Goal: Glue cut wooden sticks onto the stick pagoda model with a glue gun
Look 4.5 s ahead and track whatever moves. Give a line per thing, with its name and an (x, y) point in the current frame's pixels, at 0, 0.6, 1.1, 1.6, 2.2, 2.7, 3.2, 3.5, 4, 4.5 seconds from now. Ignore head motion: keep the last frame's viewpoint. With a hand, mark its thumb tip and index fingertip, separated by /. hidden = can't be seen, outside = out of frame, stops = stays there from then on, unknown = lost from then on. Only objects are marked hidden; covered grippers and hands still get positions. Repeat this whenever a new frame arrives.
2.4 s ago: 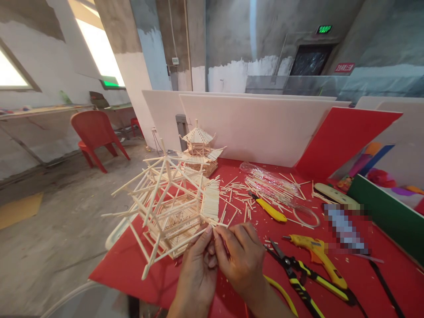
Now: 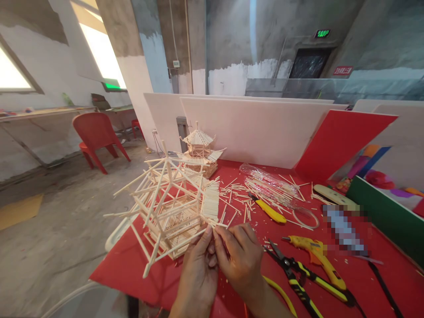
short wooden stick: (213, 228) (219, 234) (221, 249) (235, 264) hidden hidden hidden hidden hidden hidden
short wooden stick: hidden hidden (238, 233) (238, 233) (238, 233) (238, 233) (238, 233) (238, 233) (240, 235) (219, 247)
left hand: (214, 227)/(211, 235) (214, 244)/(209, 245) (222, 252)/(219, 252) (232, 264)/(230, 269) (216, 251)/(218, 255) (220, 254)/(225, 262) (204, 269)/(209, 274) (204, 269)/(208, 277) (208, 266)/(208, 261) (221, 246)/(218, 252)
right hand: (218, 236)/(216, 228) (227, 238)/(224, 240) (230, 257)/(226, 256) (245, 263)/(243, 266) (252, 253)/(251, 259) (242, 257)/(239, 259) (218, 290)/(217, 295) (242, 249)/(241, 251) (240, 234)/(240, 227) (227, 255)/(219, 248)

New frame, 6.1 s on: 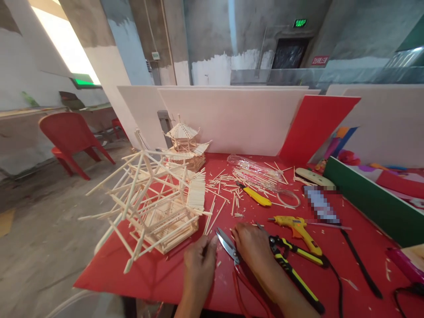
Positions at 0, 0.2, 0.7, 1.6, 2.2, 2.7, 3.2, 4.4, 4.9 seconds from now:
long wooden stick: hidden hidden hidden (211, 245) (206, 231) (207, 229) (210, 232) (209, 225) (208, 223)
left hand: (216, 239)/(214, 257) (213, 238)/(207, 261) (216, 239)/(217, 242) (212, 236)/(215, 243) (200, 220)/(201, 232) (197, 216)/(199, 232) (201, 218)/(198, 232) (197, 216)/(199, 231) (197, 215)/(201, 232)
right hand: (236, 230)/(237, 236) (240, 215)/(241, 219) unknown

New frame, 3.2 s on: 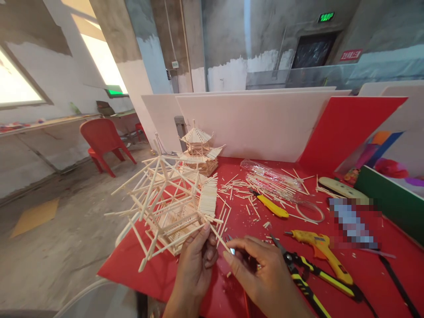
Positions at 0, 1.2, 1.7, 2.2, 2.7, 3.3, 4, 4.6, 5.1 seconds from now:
long wooden stick: (221, 239) (221, 232) (219, 231) (220, 232) (221, 235) (220, 237) (223, 240) (229, 237) (227, 237)
right hand: (229, 256)/(225, 253) (238, 246)/(233, 247) (237, 246)/(231, 246) (237, 247)/(232, 247) (235, 253)/(229, 251) (233, 254)/(227, 252) (228, 252)/(225, 249) (231, 241)/(227, 239) (231, 242)/(227, 240)

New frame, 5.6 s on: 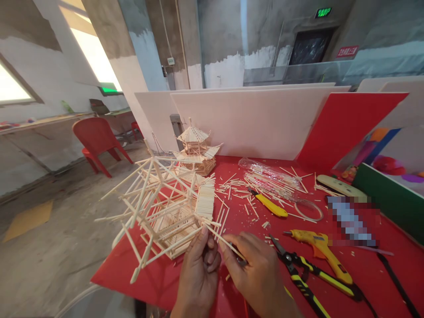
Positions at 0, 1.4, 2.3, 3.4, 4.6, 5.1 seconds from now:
long wooden stick: (226, 243) (221, 246) (220, 248) (215, 243) (219, 250) (221, 248)
left hand: (210, 229)/(208, 239) (204, 225)/(208, 243) stops
right hand: (226, 245)/(222, 242) (222, 246)/(218, 240) (218, 249)/(215, 241) (218, 249)/(213, 243) (208, 229)/(203, 243) (210, 229)/(206, 242)

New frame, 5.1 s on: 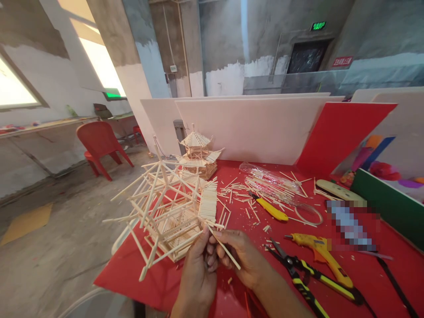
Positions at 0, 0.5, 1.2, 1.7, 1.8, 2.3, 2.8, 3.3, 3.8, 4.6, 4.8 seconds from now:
left hand: (208, 225)/(211, 243) (212, 228)/(211, 242) (210, 224)/(210, 229) stops

